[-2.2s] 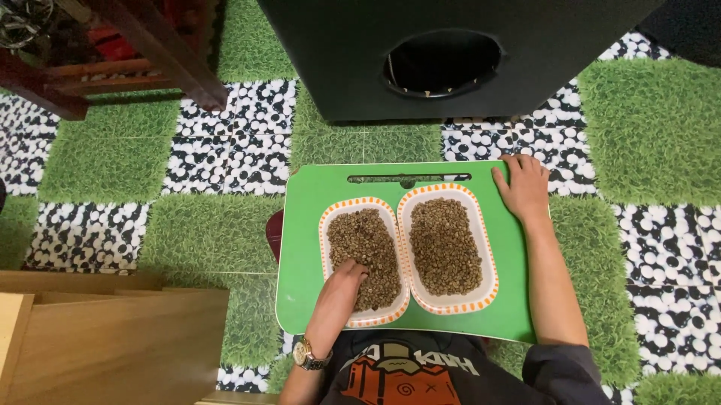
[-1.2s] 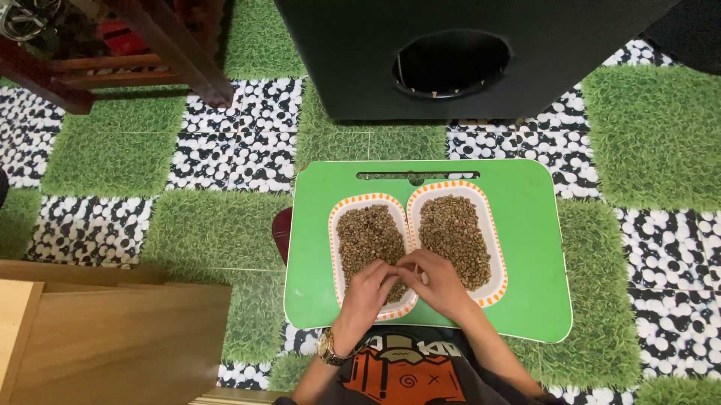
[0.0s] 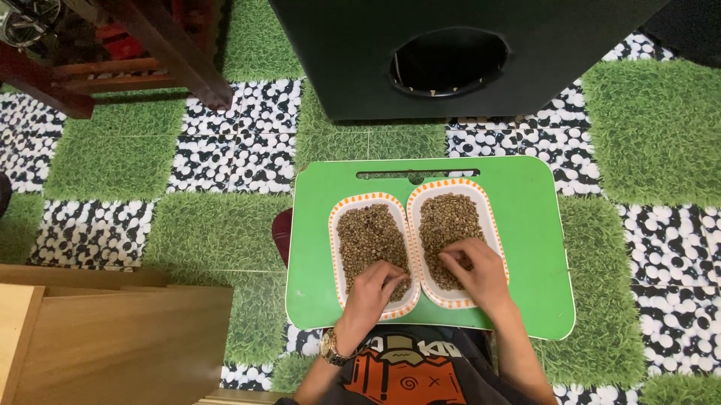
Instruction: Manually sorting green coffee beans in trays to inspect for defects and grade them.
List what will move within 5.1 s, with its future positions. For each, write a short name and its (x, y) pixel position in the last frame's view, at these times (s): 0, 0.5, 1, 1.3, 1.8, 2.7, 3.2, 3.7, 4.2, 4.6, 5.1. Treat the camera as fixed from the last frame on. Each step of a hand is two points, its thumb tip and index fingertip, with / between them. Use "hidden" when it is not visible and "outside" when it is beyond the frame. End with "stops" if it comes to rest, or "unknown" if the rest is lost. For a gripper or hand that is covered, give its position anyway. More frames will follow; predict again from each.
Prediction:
pinch of green coffee beans: (407, 275) (411, 276) (409, 275) (408, 275) (409, 275) (404, 271) (404, 270) (403, 267) (401, 268) (400, 263) (394, 259)
left hand: (404, 279)/(402, 279) (407, 279)/(404, 275) (407, 279)/(404, 276) (406, 280)/(403, 276) (408, 281)/(407, 275) (402, 279)/(404, 271) (400, 279)/(403, 273) (401, 276)/(403, 266) (398, 277)/(399, 271) (396, 273)/(398, 264) (392, 268)/(394, 259)
right hand: (443, 258)/(445, 252) (415, 278)/(420, 266) (409, 284)/(410, 273) (410, 285)/(411, 274) (442, 259)/(443, 251) (407, 278)/(406, 273) (408, 277)/(404, 272) (407, 275)/(404, 271) (406, 275)/(402, 268) (405, 270)/(401, 264) (400, 268)/(395, 258)

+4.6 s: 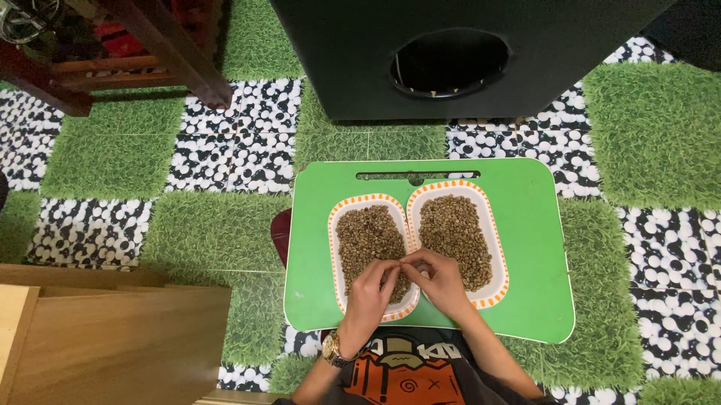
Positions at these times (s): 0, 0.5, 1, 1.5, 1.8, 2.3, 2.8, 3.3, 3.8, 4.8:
left hand: (397, 273)/(398, 264) (392, 269)/(395, 259) (393, 269)/(393, 261) (394, 270)/(393, 264) (392, 270)/(393, 265) (384, 270)/(390, 270) (399, 267)/(396, 258) (429, 264)/(426, 245) (352, 238)/(353, 226) (344, 233)/(353, 223)
right hand: (405, 270)/(401, 264) (401, 269)/(396, 258) (399, 270)/(396, 259) (396, 272)/(393, 261) (395, 273)/(395, 264) (392, 269)/(390, 265) (419, 251)/(419, 245) (442, 240)/(443, 235) (449, 241)/(449, 239) (438, 248)/(442, 245)

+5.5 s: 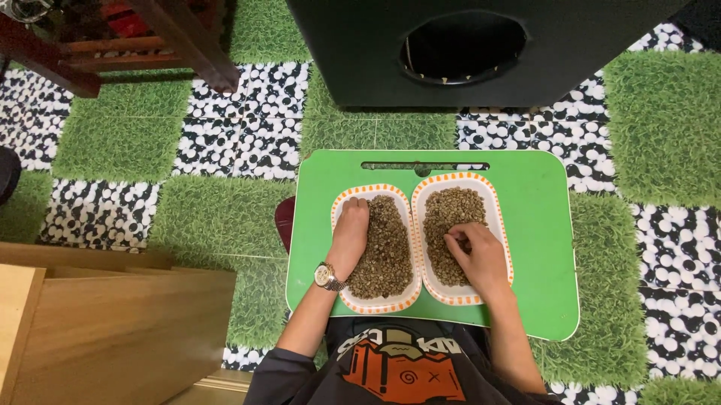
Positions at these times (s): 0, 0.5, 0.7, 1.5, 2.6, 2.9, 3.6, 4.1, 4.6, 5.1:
green coffee bean: hidden hidden hidden hidden hidden (401, 229) (404, 244) (406, 246) hidden hidden
left hand: (353, 220)/(362, 213) (352, 222)/(361, 213) (352, 221)/(361, 214) (352, 218)/(363, 209) (359, 216)/(368, 214) (398, 229)/(400, 230) (396, 243)/(401, 242) (398, 248)/(405, 244) (398, 226)/(395, 234) (404, 220)/(394, 223)
right hand: (447, 239)/(452, 235) (447, 238)/(452, 235) (447, 238)/(451, 235) (449, 238)/(452, 236) (448, 240)/(452, 237) (431, 246)/(434, 240) (406, 250)/(404, 240) (409, 249)/(406, 244) (451, 234)/(452, 231) (478, 230)/(479, 226)

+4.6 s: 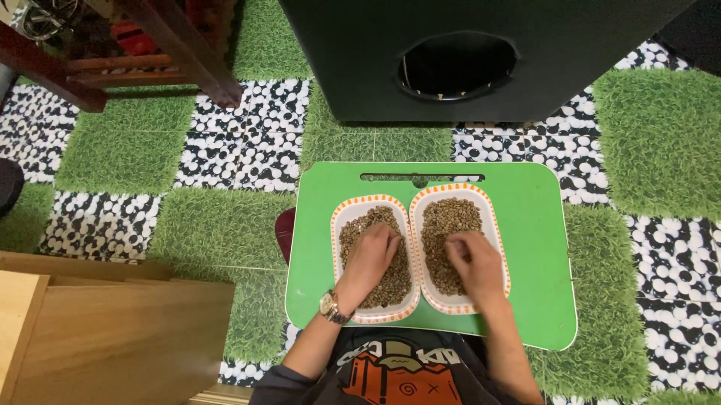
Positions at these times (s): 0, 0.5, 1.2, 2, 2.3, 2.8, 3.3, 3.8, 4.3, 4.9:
left hand: (396, 235)/(393, 243) (402, 230)/(392, 234) (350, 232)/(356, 224) (353, 228)/(362, 223) (358, 228)/(364, 223) (404, 259)/(405, 256) (400, 260)/(404, 255) (401, 260)/(404, 257) (400, 260)/(403, 258) (405, 267)/(407, 262)
right hand: (448, 244)/(448, 240) (474, 240)/(475, 235) (470, 241)/(468, 236) (465, 244)/(465, 238) (464, 243)/(463, 238) (410, 263)/(405, 250) (409, 265)/(402, 252) (409, 264)/(401, 251) (410, 261)/(402, 251) (411, 272)/(410, 252)

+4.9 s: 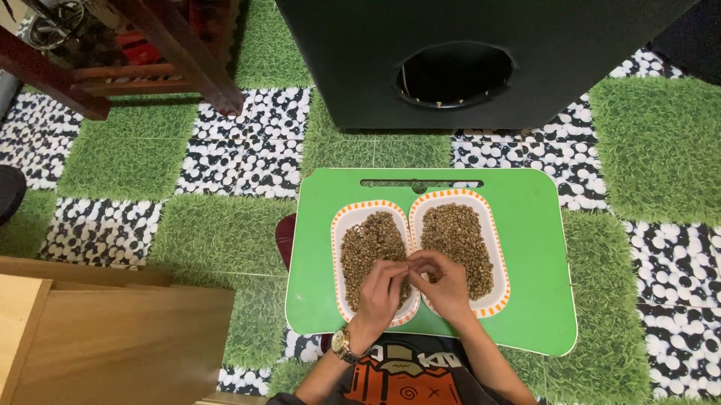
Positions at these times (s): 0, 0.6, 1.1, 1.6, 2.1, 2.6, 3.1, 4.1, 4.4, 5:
pinch of green coffee beans: (408, 268) (412, 270) (413, 270) (427, 270) (446, 262) (434, 175) hidden hidden hidden hidden
left hand: (405, 273)/(406, 267) (408, 276)/(409, 270) (411, 279)/(412, 275) (427, 274)/(424, 274) (439, 263)/(440, 260) (421, 185)/(424, 168) (357, 198)/(350, 181) (366, 201)/(370, 188) (355, 248)/(365, 237) (389, 279)/(396, 276)
right hand: (410, 278)/(410, 258) (441, 259)/(444, 248) (418, 275)/(411, 270) (433, 272)/(425, 266) (449, 267)/(450, 262) (443, 176)/(448, 169) (417, 172)/(418, 160) (399, 226)/(398, 213) (394, 267)/(392, 257) (396, 279)/(397, 275)

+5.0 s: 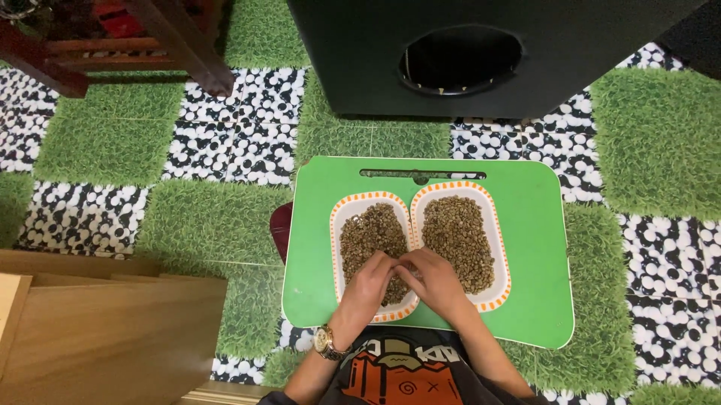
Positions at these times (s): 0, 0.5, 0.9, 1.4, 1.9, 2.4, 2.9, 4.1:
pinch of green coffee beans: (395, 264) (399, 266) (400, 271) (406, 272) (406, 273) (406, 271) (410, 271) (412, 277)
left hand: (393, 267)/(400, 264) (397, 270)/(401, 269) (397, 278)/(395, 276) (402, 280)/(401, 278) (401, 278)/(404, 276) (406, 276)/(403, 275) (407, 276)/(406, 275) (411, 281)/(406, 279)
right hand: (400, 267)/(400, 263) (403, 269)/(401, 266) (402, 277)/(402, 274) (408, 280)/(407, 274) (441, 264)/(441, 257) (406, 284)/(408, 272) (411, 283)/(409, 270) (413, 286)/(411, 275)

